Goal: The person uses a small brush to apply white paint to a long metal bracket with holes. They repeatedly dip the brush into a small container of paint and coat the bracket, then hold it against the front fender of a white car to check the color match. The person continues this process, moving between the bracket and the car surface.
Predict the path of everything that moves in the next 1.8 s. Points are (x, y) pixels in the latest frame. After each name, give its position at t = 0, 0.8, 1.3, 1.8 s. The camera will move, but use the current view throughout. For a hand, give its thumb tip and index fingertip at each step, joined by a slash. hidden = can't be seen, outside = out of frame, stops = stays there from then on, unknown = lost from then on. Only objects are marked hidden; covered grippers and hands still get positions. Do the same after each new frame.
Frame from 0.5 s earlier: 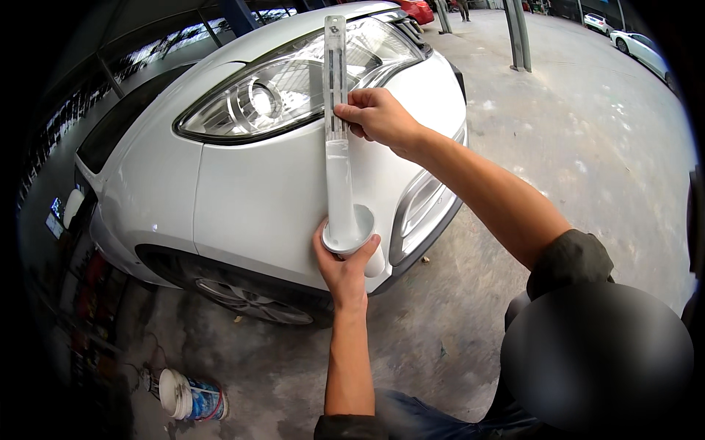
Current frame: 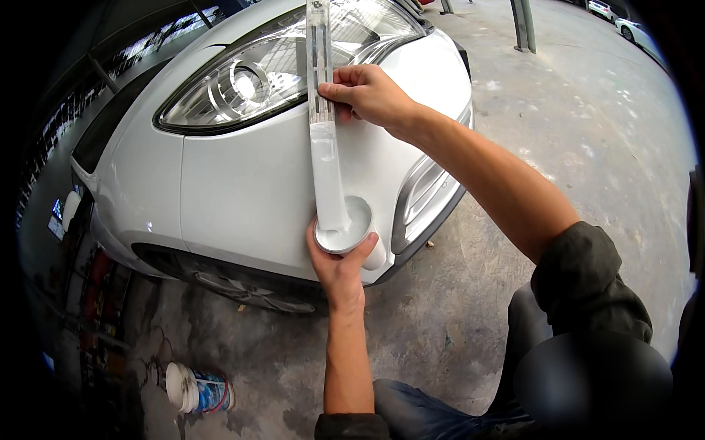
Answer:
long slotted metal strip coated in white paint: (323, 115) (315, 108) (315, 108) (289, 67)
right hand: (317, 89)/(323, 104) (314, 100)/(320, 113) (315, 100)/(324, 113) (297, 86)/(311, 100)

